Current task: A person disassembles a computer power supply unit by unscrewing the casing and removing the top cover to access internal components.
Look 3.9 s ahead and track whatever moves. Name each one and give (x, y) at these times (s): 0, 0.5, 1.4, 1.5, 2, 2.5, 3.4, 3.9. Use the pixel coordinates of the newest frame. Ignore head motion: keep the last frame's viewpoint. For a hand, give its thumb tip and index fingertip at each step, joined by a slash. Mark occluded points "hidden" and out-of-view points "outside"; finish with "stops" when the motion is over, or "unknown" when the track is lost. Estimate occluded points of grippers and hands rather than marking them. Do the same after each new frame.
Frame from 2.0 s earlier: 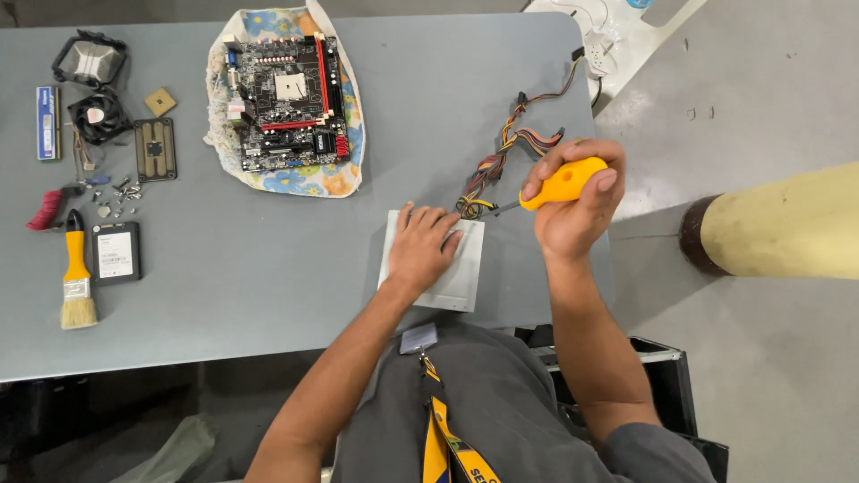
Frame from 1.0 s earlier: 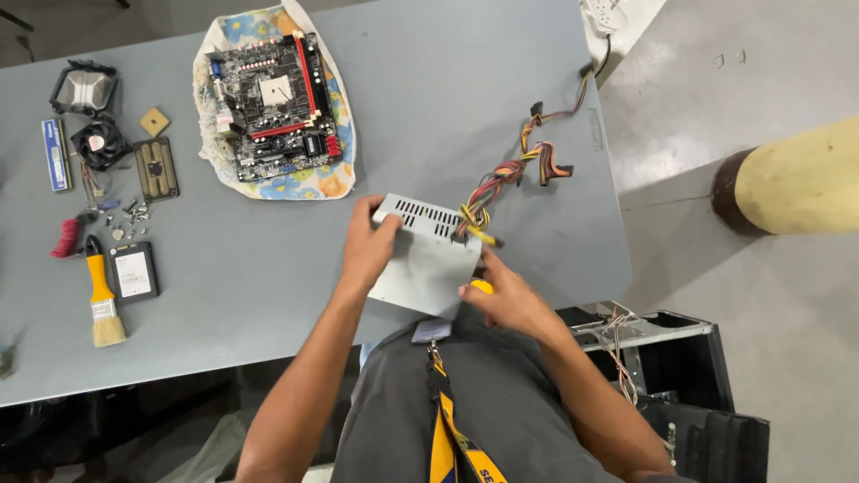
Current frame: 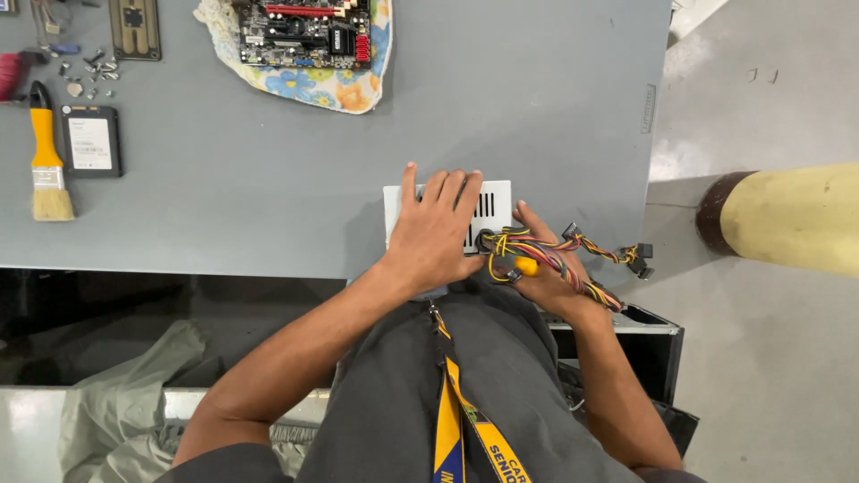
grey power supply unit with cables: (454, 225) (451, 221) (461, 231) (466, 233) (482, 241) (484, 242) (482, 242) (490, 253)
large yellow-handled screwdriver: (526, 266) (522, 274) (547, 234) (552, 219) (677, 197) (635, 200) (604, 219) (619, 222)
left hand: (484, 258)/(478, 174) (480, 265)/(480, 189) (491, 246)/(508, 202) (499, 227)/(506, 197) (506, 189)/(497, 196) (507, 188)/(488, 204) (506, 189)/(492, 202) (541, 211)/(550, 206)
right hand: (498, 276)/(522, 203) (483, 285)/(502, 209) (496, 230)/(515, 195) (511, 220)/(526, 206) (799, 191)/(724, 168) (716, 184)/(661, 183) (658, 230)/(613, 201) (659, 254)/(631, 205)

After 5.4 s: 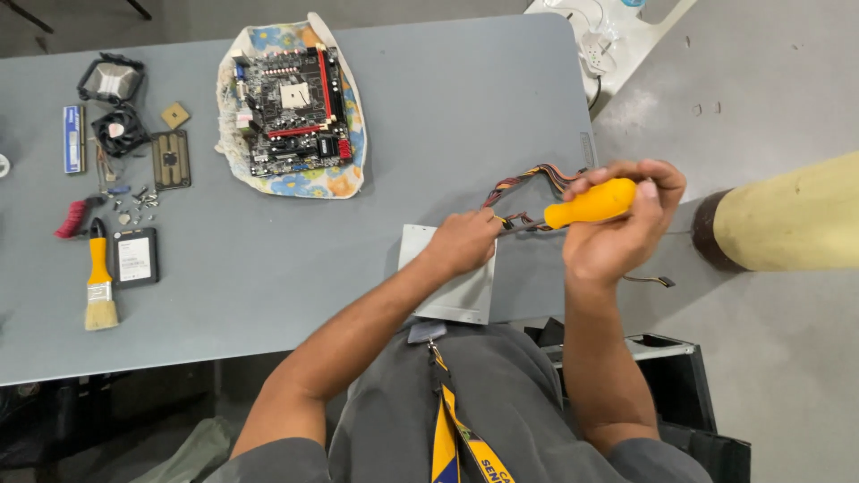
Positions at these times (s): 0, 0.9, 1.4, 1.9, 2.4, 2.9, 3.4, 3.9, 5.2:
grey power supply unit with cables: (448, 275) (445, 277) (444, 277) (443, 279) (426, 294) (426, 287) (427, 282) stops
large yellow-handled screwdriver: (585, 205) (650, 239) (648, 240) (642, 238) (492, 208) (427, 202) (432, 193) (404, 206) (408, 198)
left hand: (490, 242)/(491, 233) (481, 230)/(484, 234) (495, 237)/(487, 228) (481, 235)/(483, 233) (368, 210)/(367, 220) (399, 215)/(408, 213) (408, 225)/(412, 217) (407, 224)/(411, 216) (415, 217)/(401, 222)
right hand: (654, 186)/(649, 173) (734, 224)/(722, 211) (726, 226)/(713, 213) (719, 220)/(707, 211) (543, 166)/(522, 175) (451, 157)/(432, 170) (458, 148)/(443, 165) (400, 187)/(414, 180) (370, 200)/(375, 194)

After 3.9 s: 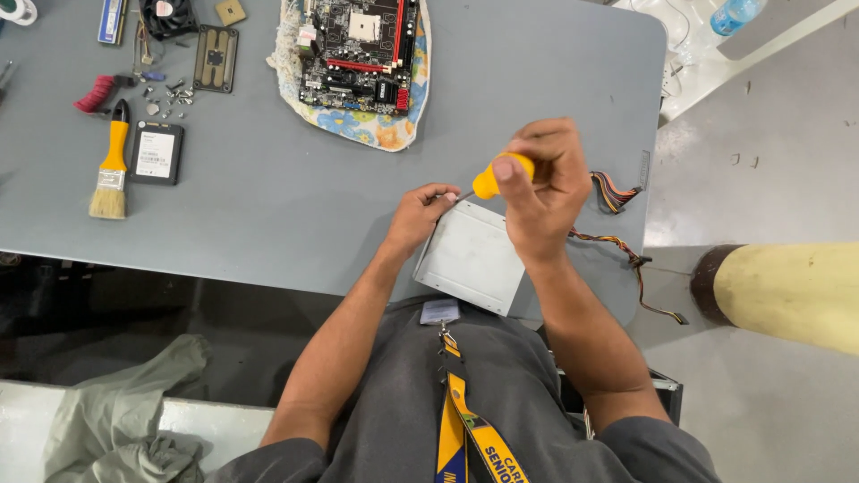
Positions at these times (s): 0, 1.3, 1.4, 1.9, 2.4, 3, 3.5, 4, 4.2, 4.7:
large yellow-handled screwdriver: (497, 178) (503, 171) (505, 171) (519, 171) (518, 164) (517, 160) (519, 153) (539, 164) (535, 159) (552, 163)
left hand: (454, 196)/(459, 189) (472, 192)/(455, 192) (472, 192)/(454, 192) (475, 195)/(469, 196) (475, 195)/(471, 194) (481, 193)/(465, 198) (485, 185)/(463, 183) (490, 201)/(477, 197) (490, 198)/(487, 186) (459, 202)/(463, 199)
right hand: (503, 156)/(514, 153) (463, 162)/(468, 157) (462, 158)/(468, 155) (486, 144)/(497, 148) (504, 132)/(497, 135) (486, 130)/(504, 130) (479, 138)/(505, 126) (492, 148)/(545, 105) (497, 140)/(527, 120) (537, 133)/(552, 129)

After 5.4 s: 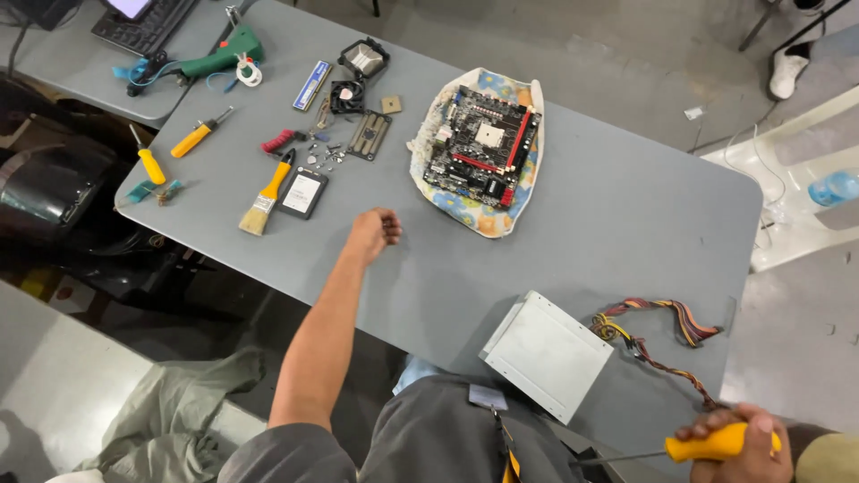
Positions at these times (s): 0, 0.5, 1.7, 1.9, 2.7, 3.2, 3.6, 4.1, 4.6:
grey power supply unit with cables: (548, 356) (548, 356) (545, 344) (545, 336) (548, 335) (557, 356) (556, 347) (554, 343) (555, 351)
large yellow-handled screwdriver: (714, 444) (678, 470) (596, 411) (575, 389) (544, 390) (532, 397) (526, 390) (518, 390) (524, 396)
left hand: (392, 214)/(393, 217) (330, 165)/(337, 169) (494, 360)/(501, 347) (504, 360)/(502, 345) (503, 362)/(498, 350) (505, 370)/(524, 365) (495, 363)/(515, 349) (496, 351)/(504, 352) (496, 353)/(504, 365)
right hand: (767, 413)/(741, 412) (727, 439)/(714, 440) (669, 427)/(627, 397) (635, 393)/(598, 374) (564, 390)/(554, 362) (553, 399)/(553, 386) (548, 398)/(542, 356) (535, 389)/(533, 377) (552, 390)/(526, 379)

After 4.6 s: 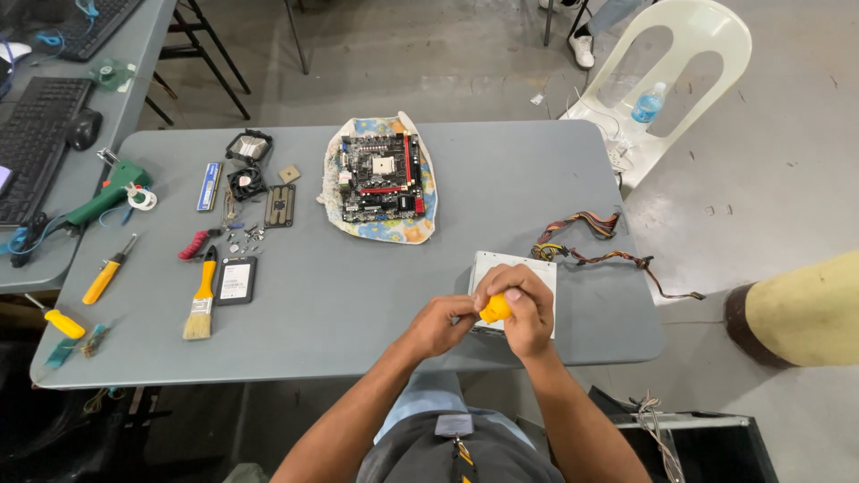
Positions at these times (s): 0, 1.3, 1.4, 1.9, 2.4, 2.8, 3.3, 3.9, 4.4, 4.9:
large yellow-handled screwdriver: (495, 309) (509, 290) (508, 292) (511, 288) (521, 294) (589, 300) (622, 311) (598, 318) (597, 313) (612, 324)
left hand: (472, 318)/(481, 322) (502, 319)/(495, 306) (492, 315)/(492, 315) (501, 318)/(494, 303) (474, 326)/(474, 322) (469, 319)/(467, 323) stops
right hand: (511, 291)/(491, 296) (476, 280)/(487, 279) (482, 280)/(491, 278) (482, 280)/(493, 271) (507, 275)/(516, 268) (585, 274)/(595, 269) (628, 285)/(631, 282) (594, 290)/(621, 304) (607, 306)/(616, 270) (639, 322)/(645, 312)

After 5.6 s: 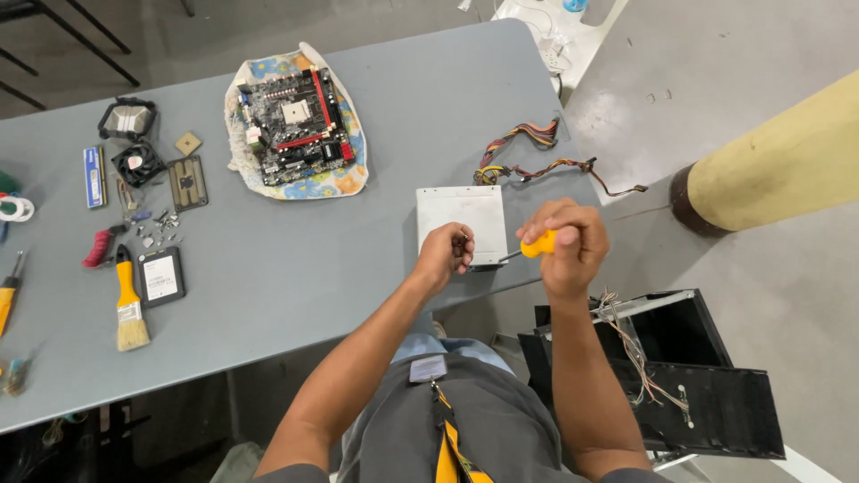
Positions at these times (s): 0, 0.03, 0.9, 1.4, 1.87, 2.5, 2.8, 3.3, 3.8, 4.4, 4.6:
large yellow-handled screwdriver: (540, 243) (537, 241) (548, 240) (553, 232) (548, 235) (552, 238) (546, 227) (546, 231) (540, 219) (558, 222) (568, 225)
left hand: (463, 234)/(472, 236) (466, 235)/(475, 237) (520, 258)/(507, 258) (505, 259)/(505, 257) (506, 260)/(504, 256) (507, 261)/(518, 247) (512, 258)/(517, 250) (515, 257)/(514, 251) (517, 256)/(510, 249) (504, 259)/(503, 256) (501, 261)/(500, 257)
right hand: (571, 229)/(548, 229) (572, 227)/(548, 228) (579, 215)/(553, 217) (548, 206)/(563, 190) (568, 204)/(562, 189) (565, 211)/(574, 219) (577, 219)/(555, 203) (566, 207)/(546, 190) (573, 200)/(548, 195) (583, 210)/(572, 186) (603, 213)/(583, 199)

